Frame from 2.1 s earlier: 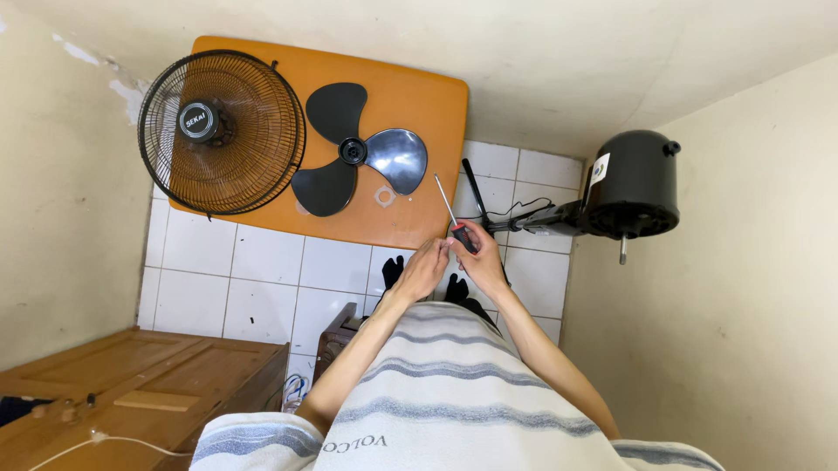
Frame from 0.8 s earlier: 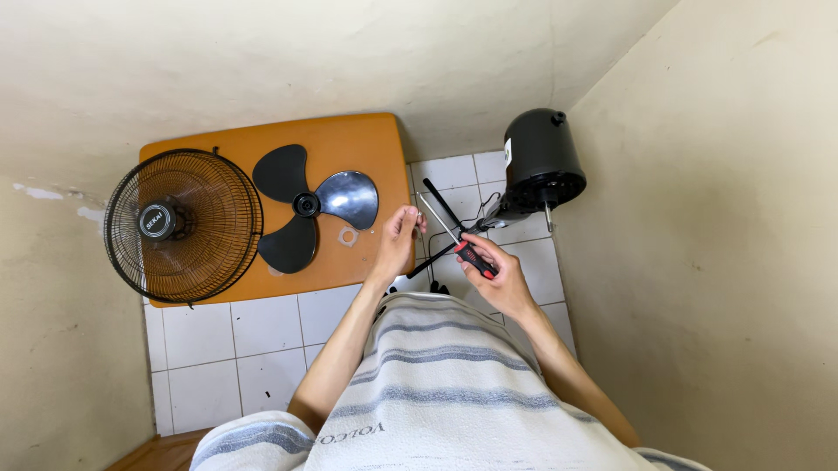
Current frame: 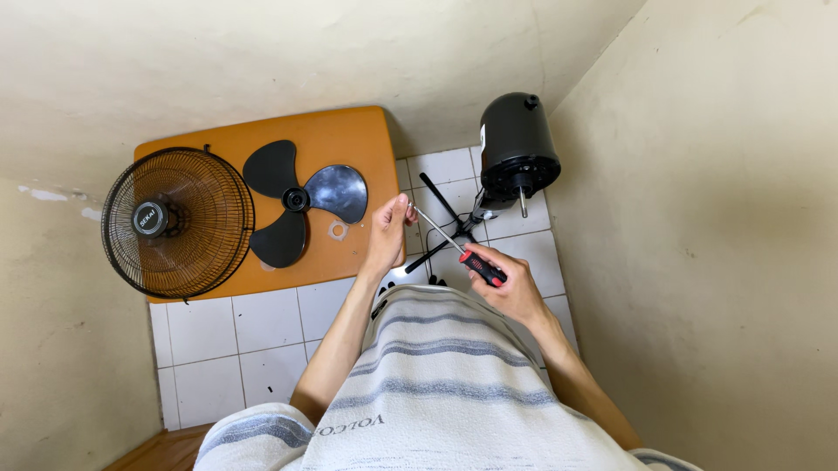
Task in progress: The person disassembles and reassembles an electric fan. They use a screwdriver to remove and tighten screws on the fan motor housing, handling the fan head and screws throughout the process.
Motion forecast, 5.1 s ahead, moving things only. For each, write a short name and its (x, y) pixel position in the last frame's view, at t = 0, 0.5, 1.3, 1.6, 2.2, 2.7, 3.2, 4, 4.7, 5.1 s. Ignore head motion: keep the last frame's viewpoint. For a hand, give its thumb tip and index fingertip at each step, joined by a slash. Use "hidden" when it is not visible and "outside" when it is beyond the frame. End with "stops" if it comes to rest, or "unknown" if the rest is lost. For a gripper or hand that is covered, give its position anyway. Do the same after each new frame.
red and black screwdriver: (462, 251) (471, 260) (482, 272) (493, 260) (493, 240) (495, 239) (503, 237) stops
small metal screw: (412, 205) (421, 209) (436, 218) (461, 200) (487, 169) (497, 172) hidden hidden hidden hidden
left hand: (402, 198)/(409, 220) (416, 205)/(416, 226) (441, 210)/(417, 225) (463, 192)/(455, 204) (482, 171)/(494, 176) (470, 166)/(472, 180) (509, 119)/(489, 125) (511, 130)/(485, 119) stops
right hand: (471, 275)/(467, 243) (479, 283)/(477, 251) (491, 294)/(488, 261) (497, 286)/(497, 256) (494, 256)/(496, 234) (505, 253)/(494, 237) (515, 248)/(495, 248) stops

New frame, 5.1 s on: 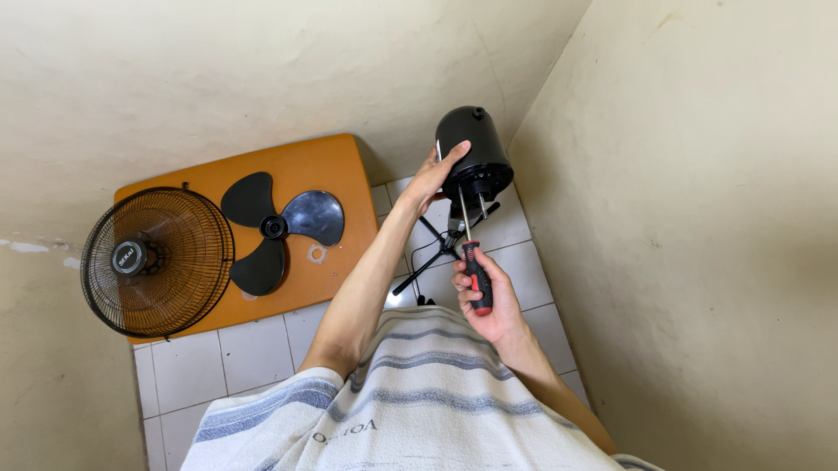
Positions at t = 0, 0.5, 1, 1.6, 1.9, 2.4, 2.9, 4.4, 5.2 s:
red and black screwdriver: (470, 246) (466, 248) (458, 251) (453, 247) stops
left hand: (463, 146)/(449, 142) (461, 147)/(443, 142) (458, 150)/(430, 137) (450, 149)/(418, 135) stops
right hand: (481, 250)/(466, 257) (477, 248)/(463, 255) (470, 250)/(452, 258) (467, 249)/(446, 259) stops

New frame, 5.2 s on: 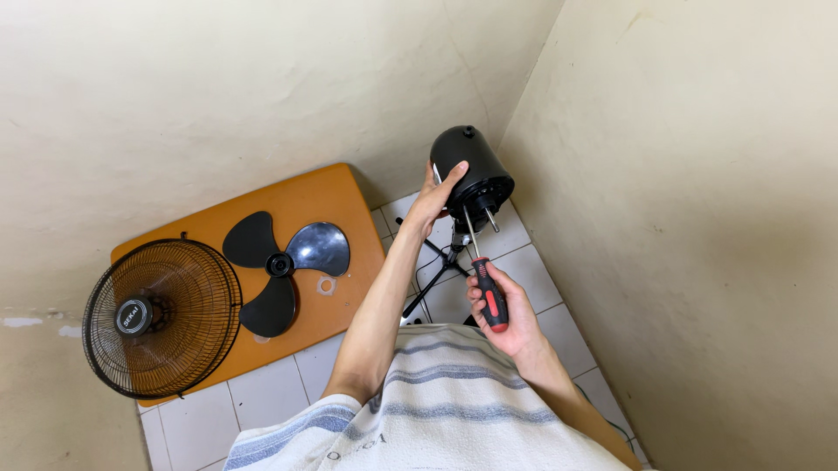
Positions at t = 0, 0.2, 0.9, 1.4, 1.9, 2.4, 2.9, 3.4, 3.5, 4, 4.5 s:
red and black screwdriver: (481, 263) (483, 262) (481, 261) (478, 262) (480, 262) (482, 261) (480, 265) (496, 266) (499, 264) (533, 179) (517, 207)
left hand: (462, 165)/(428, 157) (462, 165)/(428, 157) (460, 165)/(429, 155) (463, 166)/(432, 154) (462, 166)/(434, 156) (462, 165)/(431, 155) (460, 164)/(430, 154) (457, 162)/(425, 153) (455, 160)/(423, 154) (432, 179)/(421, 160) (444, 199)/(430, 158)
right hand: (494, 264)/(477, 270) (493, 264)/(475, 269) (494, 261)/(473, 267) (490, 257)/(469, 267) (489, 256)/(469, 268) (493, 260)/(473, 267) (492, 264)/(477, 269) (508, 267)/(488, 272) (510, 264)/(492, 267) (525, 190)/(525, 173) (511, 220)/(516, 200)

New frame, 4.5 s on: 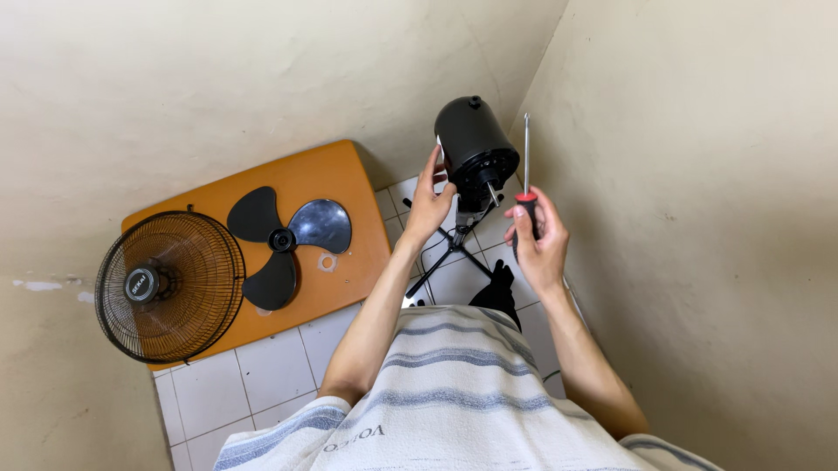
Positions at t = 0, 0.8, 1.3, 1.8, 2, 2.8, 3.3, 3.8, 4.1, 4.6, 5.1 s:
red and black screwdriver: (526, 195) (515, 226) (517, 229) (518, 229) (513, 233) (515, 229) (522, 226) (519, 226) (517, 224) stops
left hand: (452, 186)/(437, 144) (473, 172)/(481, 140) (471, 172)/(479, 140) (474, 172)/(480, 140) (474, 171)/(480, 139) (474, 172)/(479, 139) (475, 171)/(480, 138) (475, 170)/(480, 138) (476, 167)/(480, 134) (473, 166)/(475, 134) (471, 163)/(472, 132)
right hand: (519, 209)/(526, 188) (510, 244)/(522, 220) (513, 245)/(521, 221) (513, 245)/(520, 222) (510, 248)/(516, 225) (513, 243)/(515, 223) (533, 235)/(521, 226) (528, 234)/(517, 226) (526, 231)/(513, 224) (524, 227)/(512, 221) (514, 221)/(505, 223)

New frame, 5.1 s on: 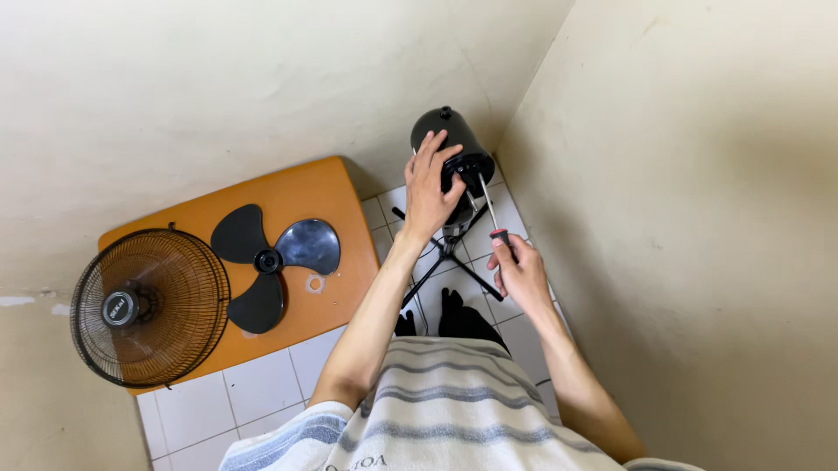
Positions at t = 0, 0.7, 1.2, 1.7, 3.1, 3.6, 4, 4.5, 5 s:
red and black screwdriver: (499, 234) (516, 230) (515, 239) (542, 250) (558, 271) (479, 297) (428, 261) (372, 250) (365, 249)
left hand: (456, 175)/(457, 144) (471, 191)/(460, 150) (472, 194)/(461, 153) (433, 212)/(416, 186) (455, 282)/(437, 265) (385, 314)/(363, 301) (349, 304)/(331, 293) (352, 278)/(343, 268) (347, 271)/(345, 265)
right hand: (498, 235)/(489, 235) (523, 231)/(505, 240) (522, 241)/(503, 247) (539, 259)/(531, 255) (557, 289)/(554, 269) (481, 312)/(478, 292) (424, 273)/(426, 265) (370, 258)/(373, 255) (363, 256)/(365, 252)

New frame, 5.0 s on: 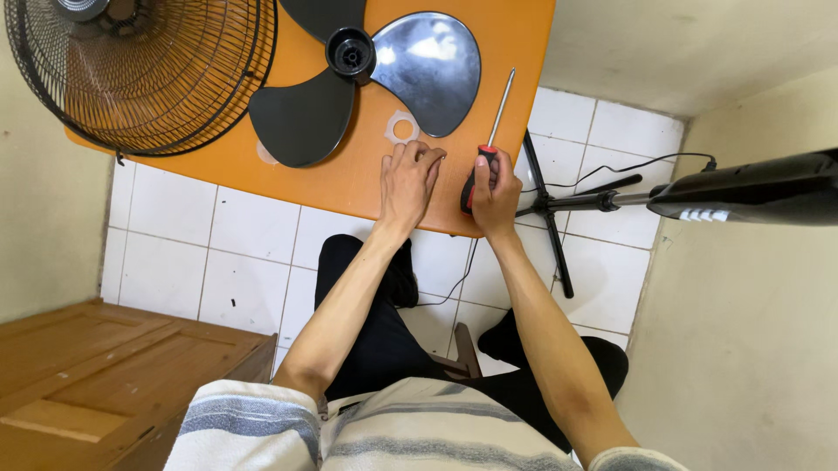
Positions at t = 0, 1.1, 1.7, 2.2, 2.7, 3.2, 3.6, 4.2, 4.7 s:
red and black screwdriver: (488, 147) (499, 140) (504, 167) (550, 284) (589, 334) (606, 357) (666, 396) outside outside
small metal screw: hidden (422, 182) hidden hidden (642, 278) (673, 316) (762, 350) outside outside
left hand: (439, 162)/(442, 151) (418, 190)/(418, 169) (414, 164)/(416, 165) (555, 208)/(567, 206) (631, 274)/(649, 262) (664, 311)/(680, 301) (764, 350)/(775, 334) outside outside
right hand: (480, 156)/(481, 150) (490, 150)/(493, 148) (491, 181)/(489, 173) (534, 302)/(553, 279) (572, 350)/(593, 323) (591, 378)/(606, 344) (655, 419)/(643, 376) (798, 458)/(834, 448) outside

